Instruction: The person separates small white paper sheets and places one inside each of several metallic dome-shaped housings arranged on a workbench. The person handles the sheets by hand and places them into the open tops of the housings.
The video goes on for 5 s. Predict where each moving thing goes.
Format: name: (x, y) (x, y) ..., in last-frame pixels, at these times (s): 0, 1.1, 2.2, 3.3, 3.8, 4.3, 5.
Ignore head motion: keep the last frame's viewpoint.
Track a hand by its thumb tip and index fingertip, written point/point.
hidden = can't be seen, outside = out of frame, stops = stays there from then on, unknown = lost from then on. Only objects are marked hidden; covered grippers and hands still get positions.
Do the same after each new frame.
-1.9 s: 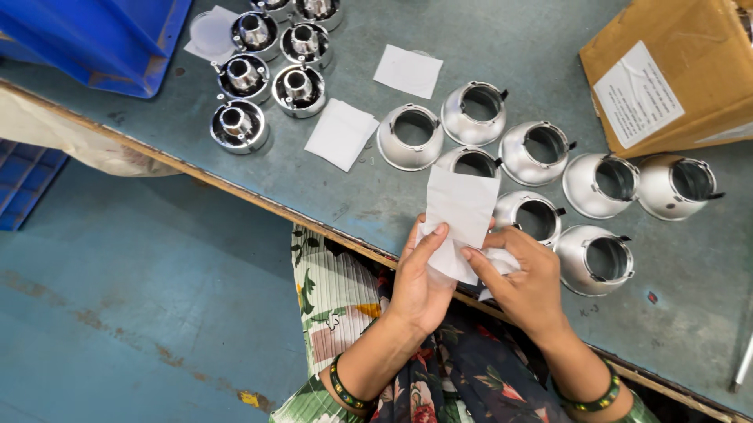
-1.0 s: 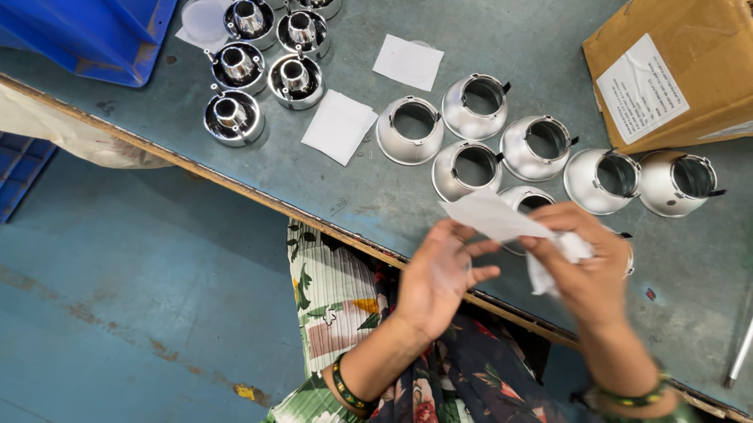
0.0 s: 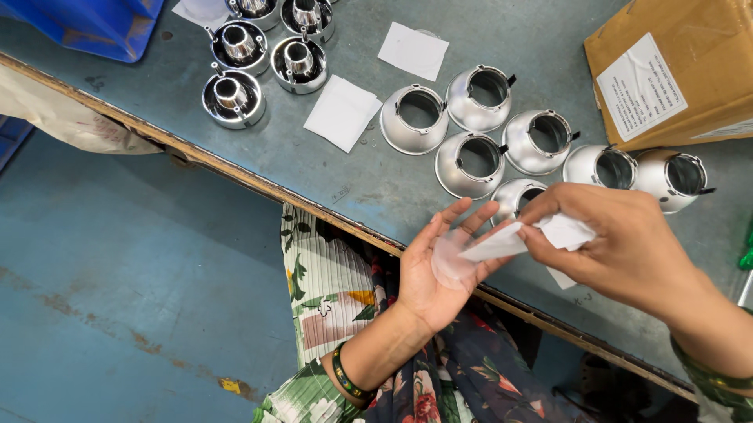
crumpled white paper wad: (567, 233) (571, 236) (527, 282) (511, 296) stops
translucent round lens: (454, 258) (474, 273) (361, 51) (423, 45) (422, 56) (423, 60) (417, 61)
left hand: (436, 215)/(466, 200) (474, 236)/(492, 225) (353, 11)/(349, 11) (400, 75)/(419, 31) (406, 85)/(426, 40) (398, 84)/(430, 51) (394, 89)/(420, 52)
right hand: (526, 235)/(532, 220) (541, 219)/(553, 217) (511, 263)/(509, 260) (490, 280)/(490, 277) (489, 280)/(489, 278) (492, 278)/(492, 275) (491, 274)/(493, 272)

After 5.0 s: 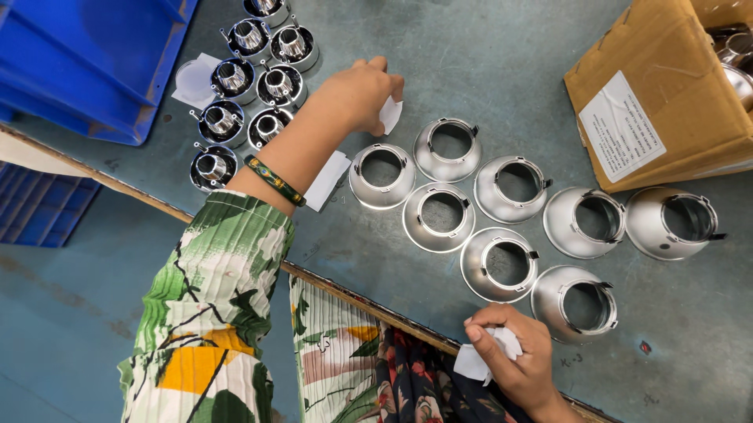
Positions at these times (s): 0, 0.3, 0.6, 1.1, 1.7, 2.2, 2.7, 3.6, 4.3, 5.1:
folded white paper wrapper: (328, 180) (328, 180) (328, 180) (322, 165) (447, 277) (461, 284) (448, 294) (454, 310) (469, 309) (470, 291)
crumpled white paper wad: (492, 350) (495, 348) (504, 336) (505, 339) (503, 332) (520, 325) (524, 328) (514, 327) (539, 303) (543, 289)
translucent round lens: (388, 112) (372, 108) stops
left hand: (374, 137)/(397, 98) (373, 127)/(395, 76) (331, 170)/(309, 129) (329, 184)/(295, 150) (442, 284)/(450, 259) (426, 289)/(427, 257) (426, 272)/(435, 258) (431, 283)/(439, 277) (424, 273)/(441, 271) (441, 281)/(453, 262)
right hand: (471, 330)/(474, 326) (476, 331)/(479, 322) (472, 325)/(482, 321) (486, 321)/(477, 313) (468, 318)/(478, 297) (493, 305)/(498, 289) (484, 315)/(496, 303) (475, 308)/(479, 298) (500, 291)/(501, 286) (512, 275)/(511, 269)

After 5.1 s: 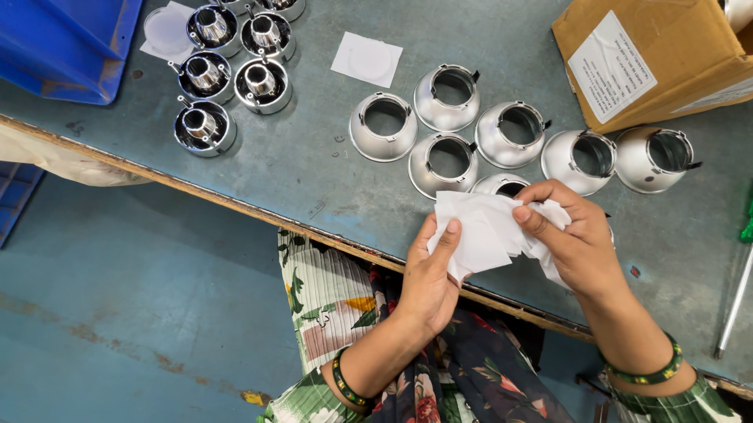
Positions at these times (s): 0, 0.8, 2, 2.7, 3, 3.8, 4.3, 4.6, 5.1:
folded white paper wrapper: (479, 231) (474, 236) (481, 227) (496, 228) (491, 220) (487, 228) (476, 216) (473, 223) (479, 237)
crumpled white paper wad: (548, 221) (548, 217) (547, 205) (557, 189) (551, 189) (530, 187) (550, 207) (540, 218) (537, 206)
left hand: (452, 223)/(459, 208) (419, 213)/(443, 192) (445, 204)/(470, 187) (444, 198)/(480, 183) (441, 199)/(477, 182) (443, 204)/(477, 191) (450, 205)/(476, 194) (450, 207)/(472, 195) (455, 214)/(468, 197)
right hand: (518, 212)/(517, 208) (514, 213)/(509, 208) (510, 213)/(509, 208) (518, 212)/(514, 200) (524, 206)/(515, 189) (515, 213)/(500, 196) (513, 221)/(518, 199) (500, 236)/(496, 205) (493, 223)/(490, 219)

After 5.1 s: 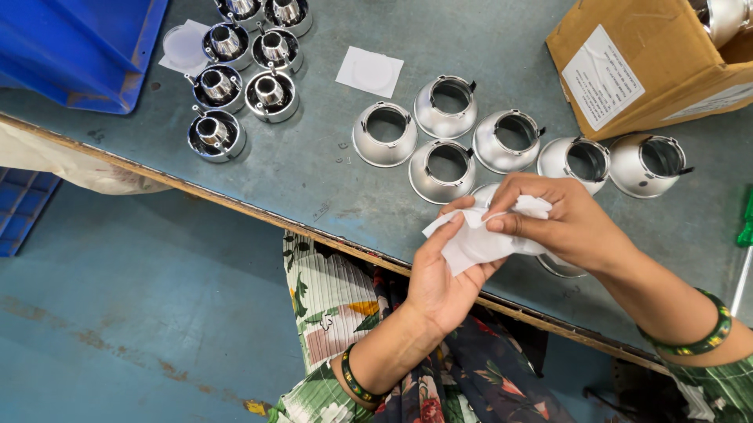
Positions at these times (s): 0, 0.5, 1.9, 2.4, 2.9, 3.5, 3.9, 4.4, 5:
folded white paper wrapper: (476, 240) (482, 226) (491, 228) (494, 215) (490, 201) (533, 219) (568, 225) (602, 238) (613, 250)
crumpled white paper wad: (532, 209) (535, 201) (518, 212) (535, 188) (545, 172) (564, 163) (596, 175) (632, 198) (643, 208)
translucent round lens: hidden hidden hidden hidden (474, 219) (482, 216) (480, 220) (370, 52) (369, 71)
left hand: (453, 217)/(466, 201) (456, 215)/(471, 192) (474, 220)/(472, 191) (466, 213)/(467, 191) (460, 211)/(457, 192) (471, 219)/(470, 194) (471, 216)/(473, 189) (377, 49)/(372, 20) (373, 71)/(378, 27)
right hand: (490, 226)/(487, 222) (499, 205)/(500, 196) (490, 206)/(493, 184) (515, 183)/(506, 177) (519, 159)/(505, 166) (548, 150)/(534, 161) (599, 142)/(582, 168) (636, 170)/(618, 193) (645, 180)/(626, 207)

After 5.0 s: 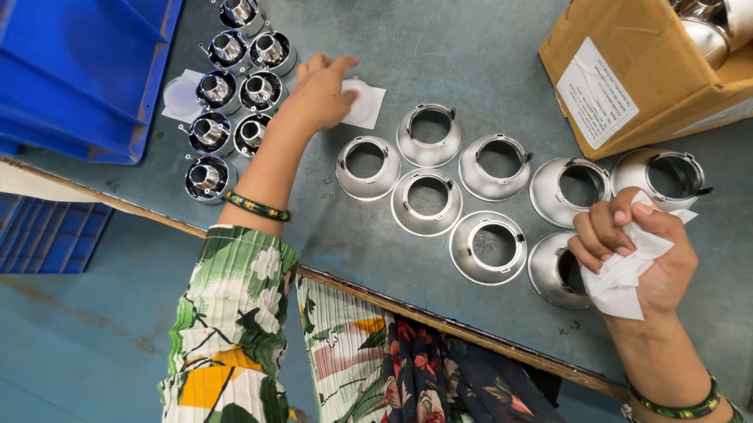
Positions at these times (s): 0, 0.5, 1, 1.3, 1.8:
folded white paper wrapper: (615, 286) (616, 286) (602, 290) (596, 290) (607, 288)
crumpled white paper wad: (648, 239) (647, 239) (626, 246) (618, 246) (632, 243)
left hand: (359, 99)/(361, 55) (348, 130)/(370, 84) (340, 133)/(363, 90) (341, 139)/(367, 91) (349, 133)/(366, 79)
right hand: (650, 207)/(629, 237) (648, 207)/(628, 237) (624, 214)/(604, 231) (616, 215)/(599, 233) (631, 213)/(610, 230)

